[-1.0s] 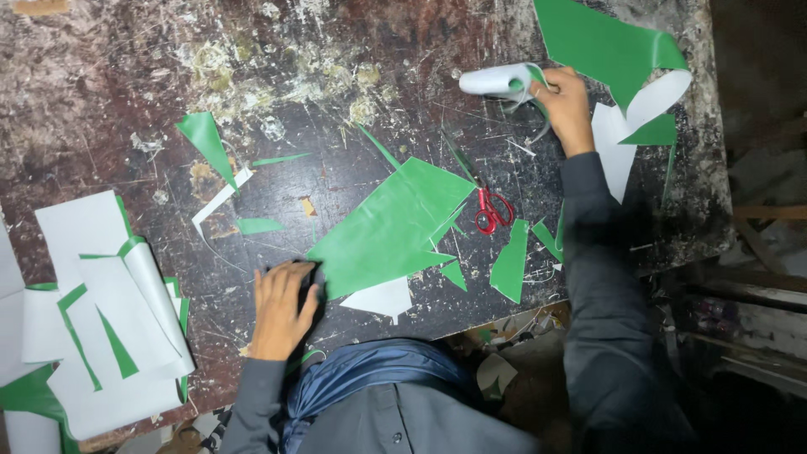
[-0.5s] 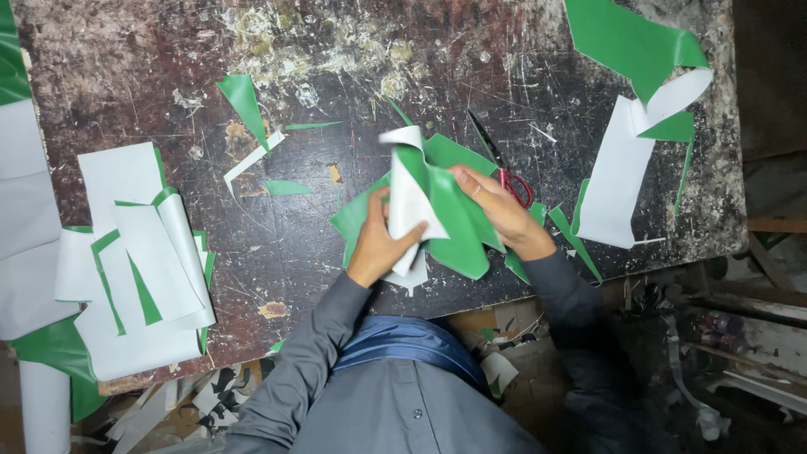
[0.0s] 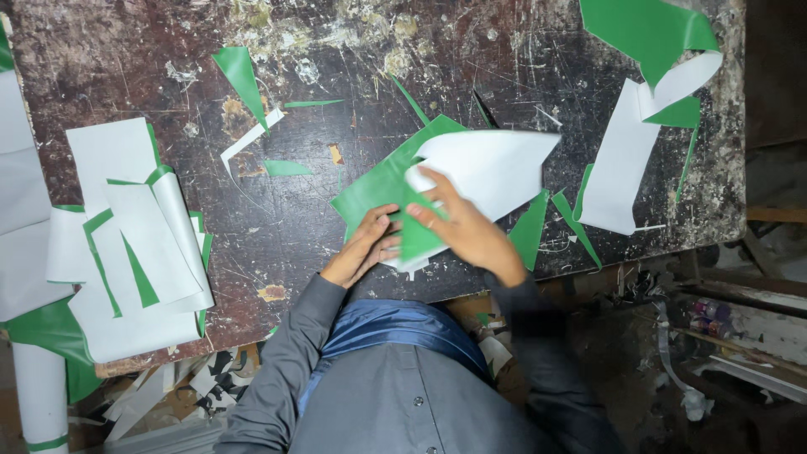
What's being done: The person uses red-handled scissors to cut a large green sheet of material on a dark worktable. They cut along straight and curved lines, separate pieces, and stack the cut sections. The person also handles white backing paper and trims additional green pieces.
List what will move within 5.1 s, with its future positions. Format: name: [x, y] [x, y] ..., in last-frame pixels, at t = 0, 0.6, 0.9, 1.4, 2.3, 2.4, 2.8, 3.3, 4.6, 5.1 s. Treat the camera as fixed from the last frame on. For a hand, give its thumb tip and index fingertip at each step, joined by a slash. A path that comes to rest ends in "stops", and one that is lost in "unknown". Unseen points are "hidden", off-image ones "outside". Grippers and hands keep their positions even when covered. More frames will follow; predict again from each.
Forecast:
white-backed green cut panel: [477, 177] [378, 211] [422, 193] [427, 188] [412, 182] [411, 180] [404, 165] [355, 201] [48, 201] [132, 232]
green cut panel: [388, 183] [388, 183] [388, 183] [388, 183] [417, 187] [421, 187] [434, 189] [394, 227] hidden hidden
left hand: [383, 226]/[385, 213] [356, 212]/[355, 170] [363, 220]/[364, 210] [383, 224]/[372, 201] [356, 199]/[346, 179] [358, 197]/[346, 176] [339, 202]/[330, 190] [286, 195]/[267, 181] [101, 257]/[76, 234] [224, 258]/[179, 234]
right hand: [425, 209]/[425, 176] [388, 224]/[394, 201] [444, 162]/[451, 153] [448, 165]/[473, 154] [450, 164]/[471, 126] [450, 164]/[469, 128] [460, 165]/[471, 143] [428, 186]/[432, 175] [436, 231]/[435, 224] [590, 176]/[620, 174]

